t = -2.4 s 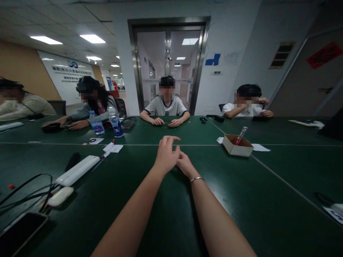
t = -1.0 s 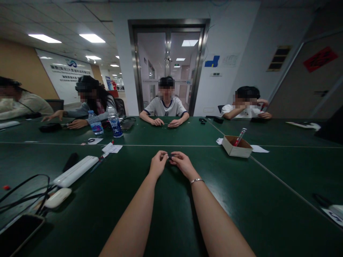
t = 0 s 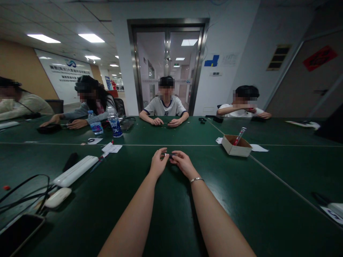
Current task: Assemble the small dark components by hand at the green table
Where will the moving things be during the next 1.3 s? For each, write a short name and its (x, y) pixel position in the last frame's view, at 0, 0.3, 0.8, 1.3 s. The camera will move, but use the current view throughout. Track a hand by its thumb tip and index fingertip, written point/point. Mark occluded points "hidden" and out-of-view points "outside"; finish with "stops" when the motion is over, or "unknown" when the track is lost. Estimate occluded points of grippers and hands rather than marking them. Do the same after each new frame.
left hand: (167, 155)/(167, 149) (166, 155)/(168, 151) (166, 153)/(166, 156) (166, 153)/(165, 158)

